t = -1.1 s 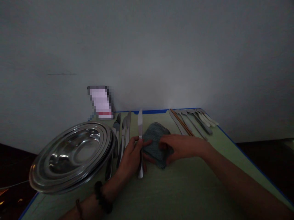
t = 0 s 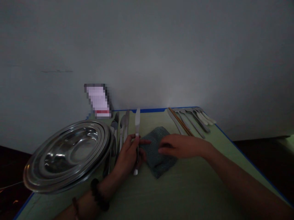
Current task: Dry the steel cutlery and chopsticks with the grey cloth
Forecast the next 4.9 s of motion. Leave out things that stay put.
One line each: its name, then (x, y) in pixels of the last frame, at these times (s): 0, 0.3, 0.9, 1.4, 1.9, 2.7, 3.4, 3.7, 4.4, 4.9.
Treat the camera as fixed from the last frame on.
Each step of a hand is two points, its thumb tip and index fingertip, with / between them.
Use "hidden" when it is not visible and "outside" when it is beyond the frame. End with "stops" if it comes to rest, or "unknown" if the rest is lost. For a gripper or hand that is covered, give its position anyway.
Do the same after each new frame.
steel table knife: (137, 141) (137, 139) (145, 142) (150, 148) (155, 151) (153, 148) (154, 153) (152, 150) (152, 151) (150, 151)
grey cloth: (159, 153) (159, 145) (156, 128) (155, 135) (160, 132) (156, 131) (158, 132) (161, 133) (162, 134) (155, 133)
left hand: (141, 136)/(141, 139) (141, 136)/(144, 139) (148, 142)/(149, 151) (153, 149)/(155, 159) (159, 156)/(160, 162) (156, 155)/(154, 162) (158, 157)/(156, 166) (154, 150)/(154, 163) (157, 152)/(153, 163) (157, 152)/(154, 159)
right hand: (160, 156)/(162, 155) (158, 174)/(158, 153) (161, 122)/(157, 127) (156, 131)/(151, 132) (163, 122)/(155, 127) (160, 123)/(153, 125) (161, 122)/(154, 125) (165, 121)/(156, 121) (165, 120)/(155, 121) (159, 124)/(154, 126)

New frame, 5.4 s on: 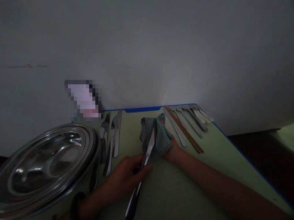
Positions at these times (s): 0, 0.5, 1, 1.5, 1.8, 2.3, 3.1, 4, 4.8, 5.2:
steel table knife: (145, 162) (143, 161) (143, 161) (144, 161) (145, 161) (144, 161) (138, 161) stops
left hand: (153, 167)/(151, 175) (150, 162)/(147, 171) (150, 162)/(150, 170) (145, 160)/(147, 167) (145, 161)/(148, 170) (144, 159)/(144, 175) (143, 160)/(139, 181) (144, 159)/(138, 181) (144, 160)/(138, 181) (144, 162)/(138, 181)
right hand: (159, 121)/(149, 123) (156, 123)/(147, 126) (157, 123)/(146, 127) (157, 123)/(147, 128) (156, 123)/(146, 127) (154, 123)/(144, 126) (153, 126)/(146, 127) unknown

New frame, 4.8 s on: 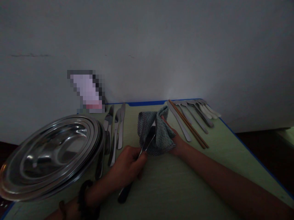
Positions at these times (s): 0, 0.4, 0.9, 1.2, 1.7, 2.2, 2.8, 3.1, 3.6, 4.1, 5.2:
steel table knife: (141, 152) (141, 153) (141, 152) (141, 152) (140, 152) (140, 153) (150, 149) (155, 145) (155, 148) (146, 150) (148, 128)
grey cloth: (156, 130) (156, 130) (156, 130) (156, 131) (156, 131) (156, 130) (162, 125) (165, 124) (166, 123) (151, 132) (151, 110)
left hand: (148, 153)/(142, 172) (148, 154)/(142, 171) (147, 153)/(141, 173) (147, 153)/(142, 172) (147, 153)/(141, 173) (147, 152)/(141, 171) (151, 157)/(156, 163) (156, 159)/(156, 162) (154, 162)/(156, 160) (150, 155)/(155, 154) (148, 160)/(150, 140)
right hand: (158, 118)/(151, 123) (159, 117)/(152, 124) (159, 117)/(153, 125) (157, 118)/(154, 124) (159, 118)/(153, 125) (159, 117)/(152, 123) (161, 116)/(157, 117) (171, 115)/(164, 111) (170, 114)/(166, 117) (155, 124)/(149, 134) (151, 105)/(147, 101)

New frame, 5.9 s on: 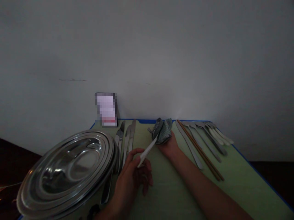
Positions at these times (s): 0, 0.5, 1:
steel table knife: (155, 141) (157, 144) (160, 149)
left hand: (143, 156)/(144, 152) (151, 160)/(150, 160) (157, 165)/(154, 163)

